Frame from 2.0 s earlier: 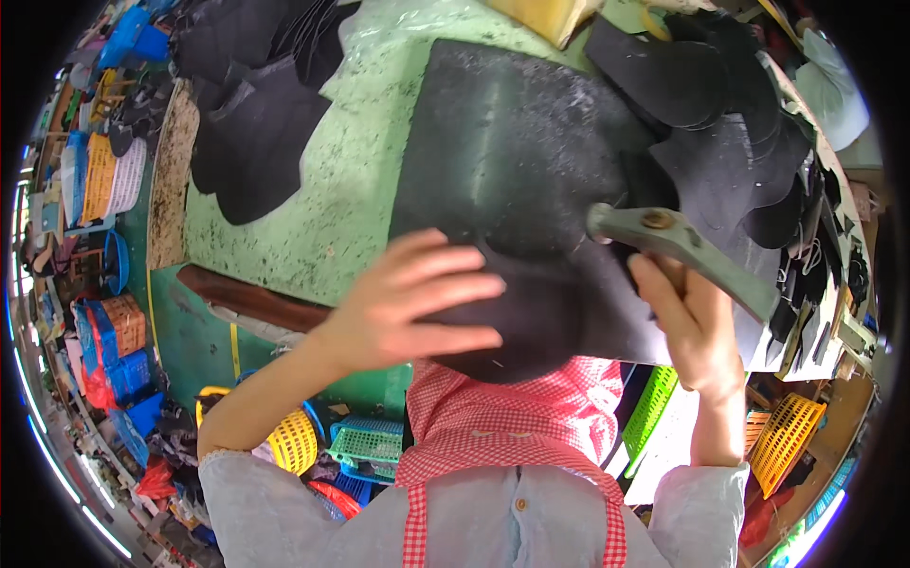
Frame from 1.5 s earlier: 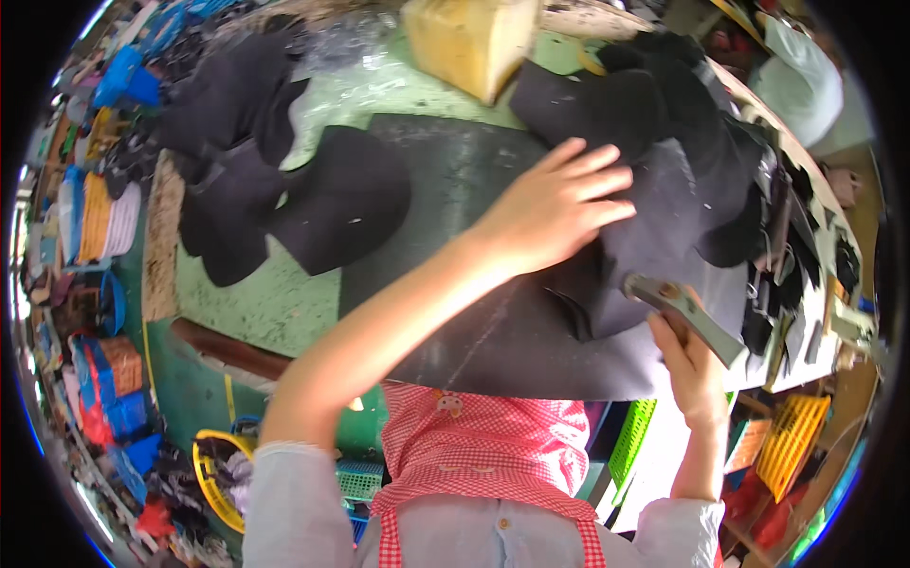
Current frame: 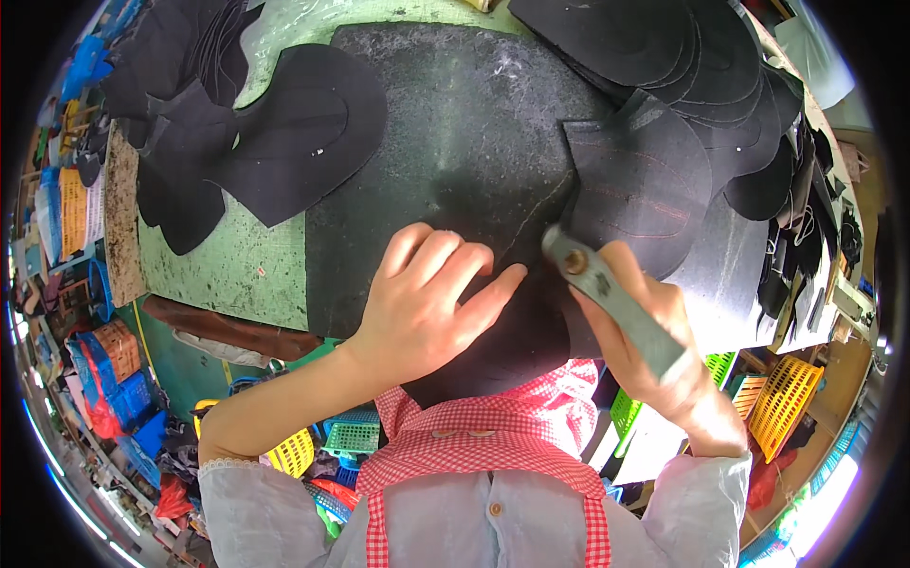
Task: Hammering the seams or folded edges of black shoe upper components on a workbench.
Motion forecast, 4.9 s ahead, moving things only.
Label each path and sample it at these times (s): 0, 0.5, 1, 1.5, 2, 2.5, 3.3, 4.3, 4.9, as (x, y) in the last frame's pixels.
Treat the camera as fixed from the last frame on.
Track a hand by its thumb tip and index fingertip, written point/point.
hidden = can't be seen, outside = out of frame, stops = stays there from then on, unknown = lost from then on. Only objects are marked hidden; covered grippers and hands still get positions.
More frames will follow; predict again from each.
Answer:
metal hammer with wooden handle: (604, 291) (564, 312) (522, 330) (537, 354) (504, 334) (681, 258) (778, 316) (585, 307) (530, 331)
black shoe upper piece: (491, 327) (458, 333) (414, 309) (400, 311) (403, 308) (286, 167) (254, 143) stops
black shoe upper piece: (640, 187) (640, 187) (640, 187) (640, 187) (640, 187) (640, 187) (616, 218) (472, 324) (448, 333)
left hand: (487, 291)/(516, 271) (436, 302)/(449, 289) (409, 295)/(422, 281) (416, 298)/(431, 283) (384, 326)/(417, 318) (223, 252)/(250, 210) (556, 315)/(592, 289) (463, 279)/(481, 263) (433, 287)/(440, 271)
right hand: (577, 307)/(593, 284) (537, 338)/(547, 306) (511, 332)/(514, 306) (505, 378)/(511, 336) (481, 328)/(479, 314) (624, 283)/(628, 249) (739, 317)/(746, 297) (552, 317)/(559, 283) (520, 329)/(520, 286)

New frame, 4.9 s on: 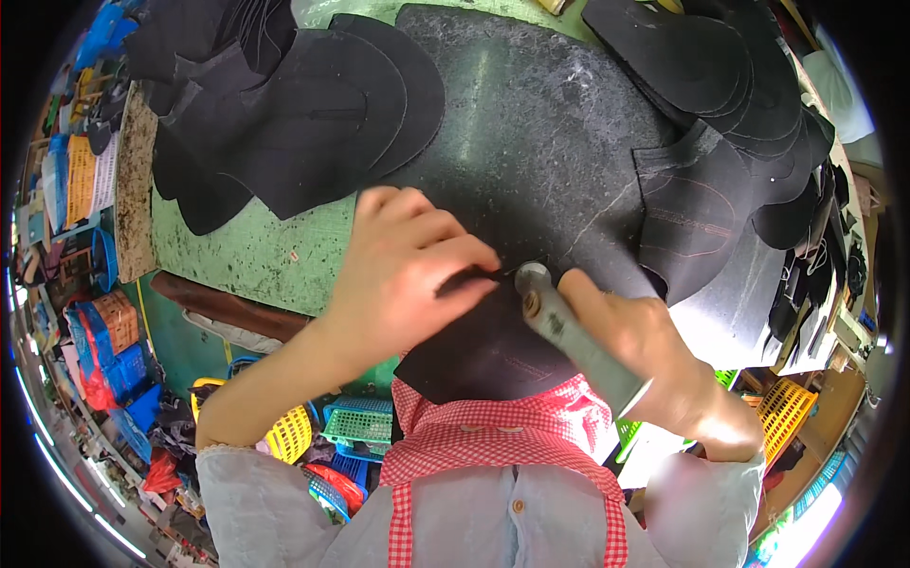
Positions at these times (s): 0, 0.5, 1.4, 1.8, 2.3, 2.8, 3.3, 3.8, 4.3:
metal hammer with wooden handle: (576, 338) (536, 347) (535, 272) (783, 256) (645, 338) (660, 331) (635, 336) (597, 340) (605, 349)
black shoe upper piece: (486, 334) (463, 316) (467, 335) (313, 124) stops
black shoe upper piece: (691, 210) (691, 210) (691, 210) (691, 210) (581, 333) (561, 331) (544, 335) (511, 327) (481, 314)
left hand: (476, 287)/(487, 272) (432, 290)/(454, 276) (404, 344)/(450, 343) (567, 263)/(641, 239) (486, 356)/(547, 330) (547, 285)/(581, 272) (527, 289)/(544, 281) (480, 298)/(501, 289) (471, 297)/(499, 280)
right hand: (565, 336)/(571, 294) (523, 343)/(528, 303) (513, 294)/(520, 266) (750, 255)/(747, 245) (623, 340)/(634, 321) (635, 330)/(646, 296) (621, 321)/(632, 296) (577, 343)/(590, 313) (570, 360)/(584, 323)

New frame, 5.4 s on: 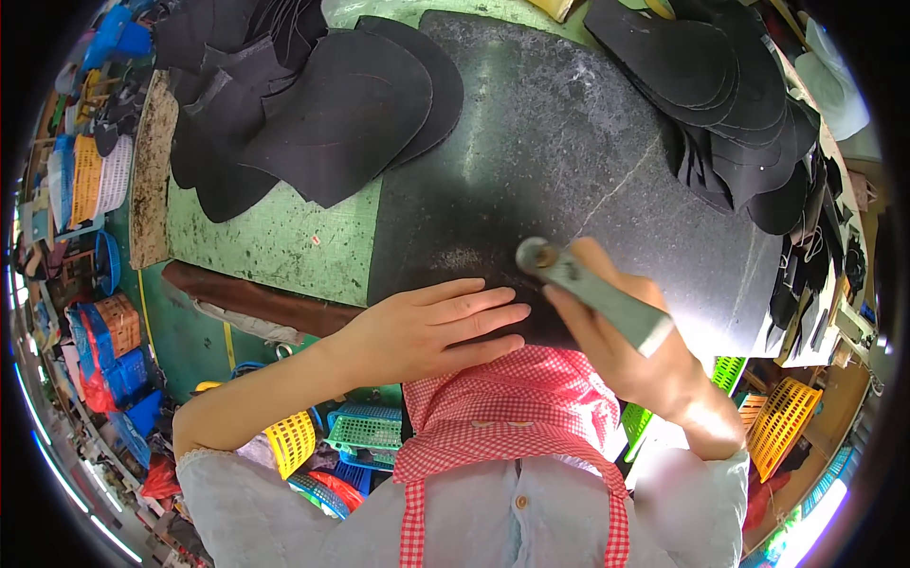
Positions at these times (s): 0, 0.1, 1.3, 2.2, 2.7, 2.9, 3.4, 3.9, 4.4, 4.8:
metal hammer with wooden handle: (591, 291) (591, 272) (720, 284) (653, 311) (668, 264) (644, 299) (604, 326) (586, 315) (612, 249) (690, 194)
black shoe upper piece: (491, 305) (489, 305) (327, 114) (327, 114) (327, 114) (327, 114) (327, 114) (327, 114) (327, 114) hidden
black shoe upper piece: (660, 54) (660, 54) (583, 273) (564, 305) (567, 307) (560, 311) (538, 309) (516, 300) (533, 293) (323, 128)
black shoe upper piece: hidden hidden (649, 130) (649, 130) (649, 130) (649, 130) (649, 130) (649, 130) (649, 130) (596, 226)
left hand: (465, 355)/(517, 342) (468, 353)/(520, 343) (571, 361)/(591, 339) (551, 273)/(574, 239) (550, 265)/(582, 247) (546, 267)/(567, 250) (507, 274)/(528, 260) (473, 278)/(500, 269) (447, 321)/(487, 309) (550, 164)/(571, 105)
right hand: (552, 296)/(559, 285) (553, 287)/(560, 271) (687, 296)/(694, 277) (625, 308)/(637, 300) (638, 287)/(652, 254) (626, 302)/(640, 263) (597, 317)/(605, 286) (579, 307)/(582, 280) (589, 258)/(588, 232) (650, 201)/(671, 180)

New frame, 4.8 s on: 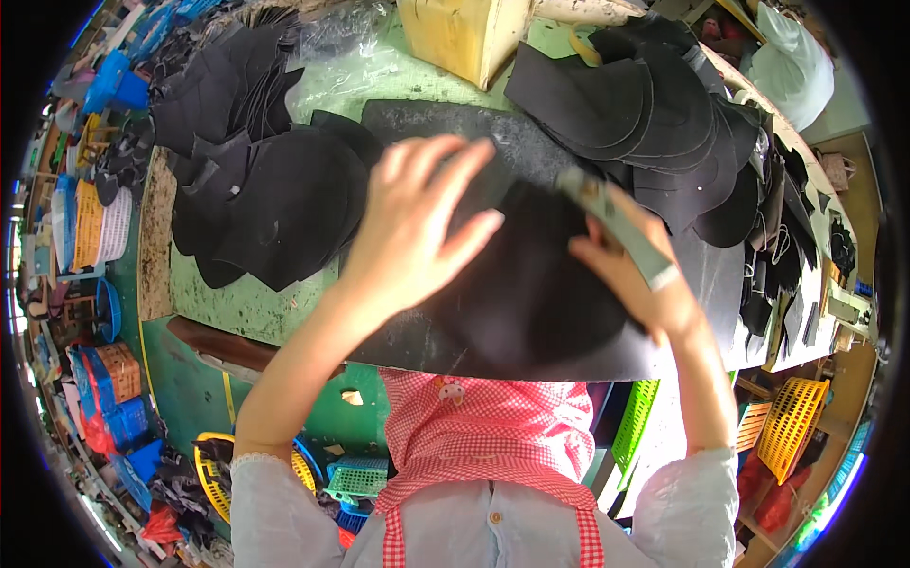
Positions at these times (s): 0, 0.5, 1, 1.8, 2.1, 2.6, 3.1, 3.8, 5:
metal hammer with wooden handle: (617, 227) (599, 342) (604, 336) (568, 340) (552, 350) (520, 351) (575, 165) (598, 364) (607, 331)
black shoe upper piece: (529, 273) (505, 354) (506, 355) (492, 359) (472, 355) (453, 347) (307, 198) stops
black shoe upper piece: (580, 99) (580, 99) (580, 99) (580, 99) (580, 99) (580, 99) (581, 94) (525, 303) (509, 349)
left hand: (475, 224)/(487, 169) (501, 322)/(523, 287) (508, 318)/(527, 304) (462, 327)/(477, 316) (446, 329)/(457, 317) (434, 398)/(469, 377) (247, 262)/(284, 225) (482, 380)/(508, 365) (512, 306)/(535, 283)
right hand: (578, 241)/(597, 218) (574, 354)/(584, 328) (570, 347)/(581, 325) (548, 354)/(554, 320) (530, 358)/(534, 325) (508, 360)/(505, 323) (573, 173)/(584, 151) (584, 369)/(587, 342) (576, 341)/(587, 320)

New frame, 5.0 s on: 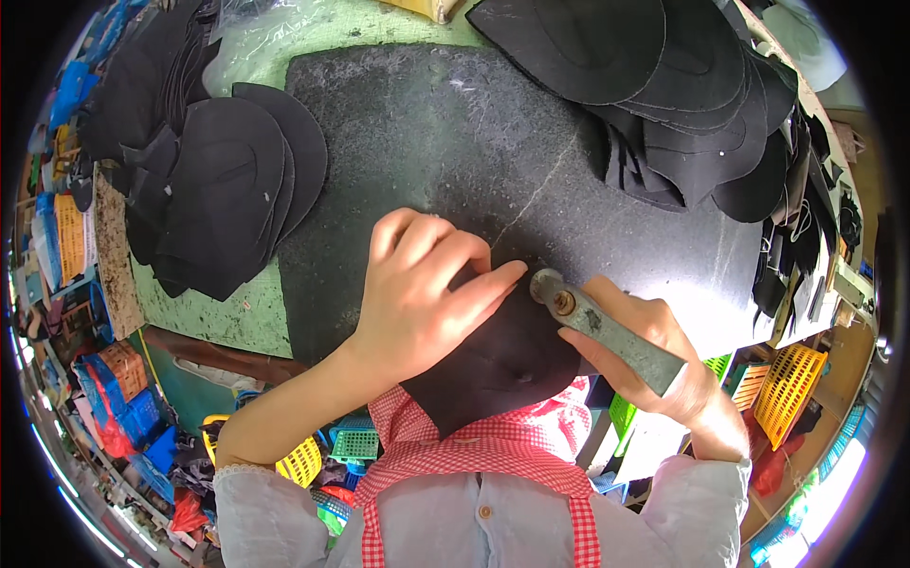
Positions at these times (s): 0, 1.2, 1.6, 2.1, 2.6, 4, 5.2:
metal hammer with wooden handle: (604, 329) (528, 350) (519, 334) (579, 176) (577, 322) (576, 381) (523, 359)
black shoe upper piece: (486, 348) (450, 340) (446, 342) (257, 256) (224, 158) stops
black shoe upper piece: (572, 43) (572, 43) (572, 43) (572, 43) (501, 249) (459, 360) (422, 350)
black shoe upper piece: hidden hidden hidden hidden (547, 159) (517, 237) (517, 237)
left hand: (491, 289)/(517, 265) (424, 297)/(433, 288) (398, 342)/(434, 332) (232, 325)/(236, 284) (416, 299)/(486, 278) (471, 320)/(491, 304) (404, 316)/(419, 304)
right hand: (566, 340)/(581, 315) (504, 344)/(514, 320) (488, 332)/(490, 311) (535, 178)/(552, 160) (562, 307)/(571, 296) (556, 381)/(561, 351) (500, 368)/(507, 337)

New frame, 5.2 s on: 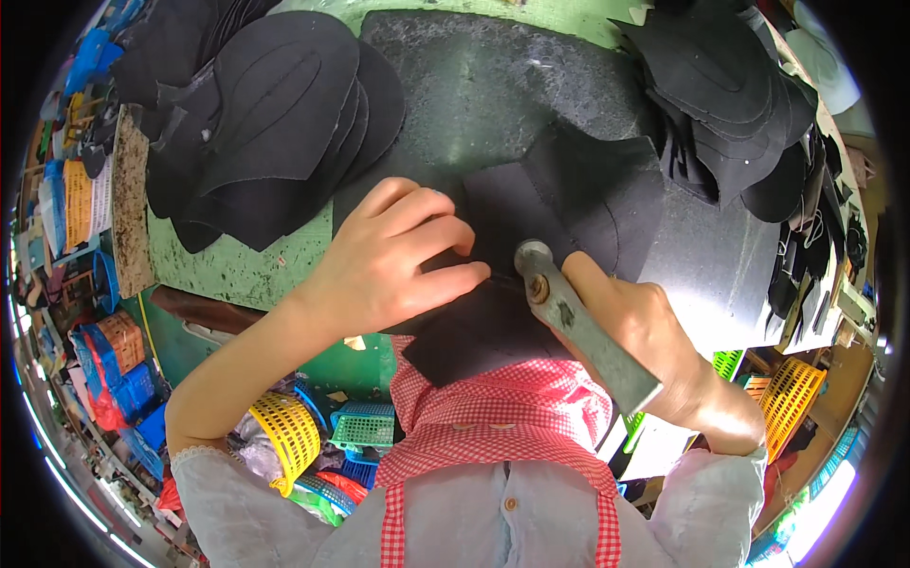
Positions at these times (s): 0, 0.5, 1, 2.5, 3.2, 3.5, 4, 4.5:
metal hammer with wooden handle: (580, 327) (554, 318) (673, 248) (667, 284) (600, 297) (592, 302) (576, 277) (695, 105)
black shoe upper piece: (476, 315) (451, 313) (311, 174) (274, 107) (274, 107) (274, 107) (274, 107) hidden
black shoe upper piece: (576, 202) (576, 202) (576, 202) (529, 321) (487, 305) (473, 301) (490, 303) (267, 106)
left hand: (453, 282)/(477, 267) (409, 335)/(456, 324) (241, 265)/(265, 227) (529, 276)/(563, 261) (468, 264)/(492, 251) (467, 261)/(489, 249) (421, 365)/(493, 348) (178, 197)/(223, 133)
right hand: (556, 335)/(565, 304) (529, 310)/(533, 292) (616, 243)/(626, 225) (625, 283)/(638, 265) (567, 310)/(572, 288) (552, 309)/(561, 291) (536, 287)/(540, 268) (691, 112)/(707, 95)

